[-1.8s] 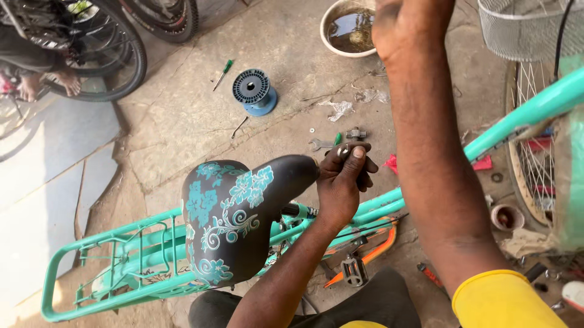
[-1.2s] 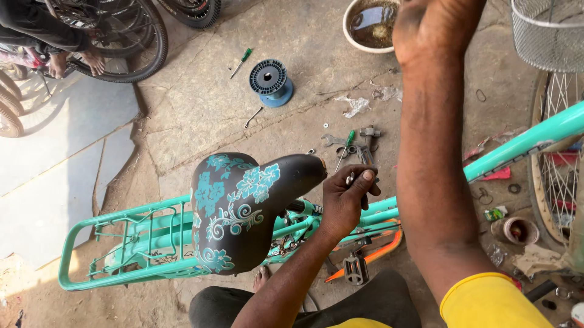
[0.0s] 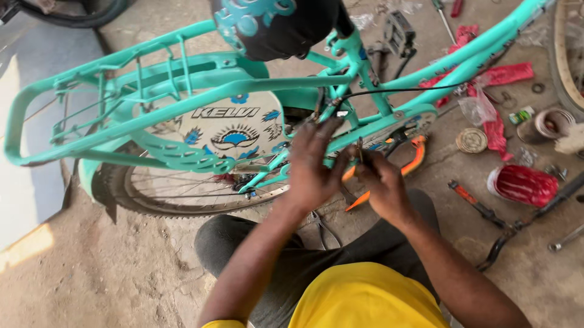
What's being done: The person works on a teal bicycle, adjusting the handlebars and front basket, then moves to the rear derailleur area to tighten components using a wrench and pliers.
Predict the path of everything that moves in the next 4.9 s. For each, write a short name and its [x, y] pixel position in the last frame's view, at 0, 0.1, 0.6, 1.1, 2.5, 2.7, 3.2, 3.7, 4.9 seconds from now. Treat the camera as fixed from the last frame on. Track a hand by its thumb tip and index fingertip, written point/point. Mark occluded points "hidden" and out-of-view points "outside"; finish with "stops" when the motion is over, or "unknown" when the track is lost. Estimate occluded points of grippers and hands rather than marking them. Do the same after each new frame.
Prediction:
teal bicycle: [351, 91] [351, 91] [347, 94] [349, 100] [352, 107] [349, 101] [351, 120] [341, 134] [341, 134]
small steel wrench: [359, 153] [369, 150] hidden hidden hidden hidden hidden [314, 239] outside
metal pliers: [322, 229] [322, 229] [322, 229] [322, 229] [320, 226] [319, 222] [324, 226] [281, 214] outside
left hand: [351, 148]/[337, 119] [317, 126]/[304, 100] [220, 50]/[215, 67] [218, 43]/[214, 71] [213, 48]/[215, 73] [201, 60]/[203, 88] [225, 100]/[218, 96] [214, 124]/[212, 95] outside
right hand: [360, 168]/[356, 156] [367, 161]/[363, 151] [362, 171]/[358, 160] [387, 176]/[379, 183] [329, 229]/[331, 224] [325, 227]/[326, 225] [324, 235]/[329, 235] [286, 252]/[300, 258] outside

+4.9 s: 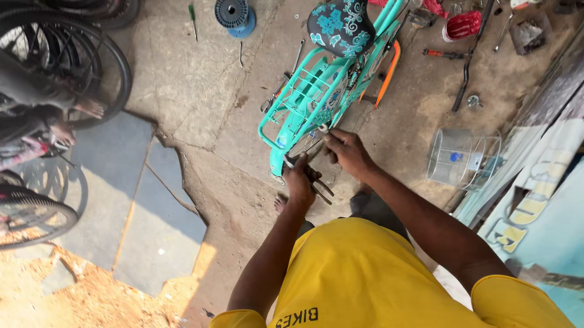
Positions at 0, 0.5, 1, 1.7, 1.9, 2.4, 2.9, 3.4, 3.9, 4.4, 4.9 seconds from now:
small steel wrench: [328, 134] [267, 164] [244, 110] outside outside outside outside hidden hidden hidden hidden
metal pliers: [308, 180] [202, 188] [165, 142] outside outside outside outside outside outside outside outside
left hand: [303, 155]/[304, 159] [243, 163]/[248, 165] [199, 132]/[200, 138] outside/[209, 9] outside outside outside outside outside outside outside
right hand: [325, 138]/[318, 142] [266, 164]/[262, 166] [241, 109]/[237, 110] [233, 0]/outside outside outside outside outside outside outside outside

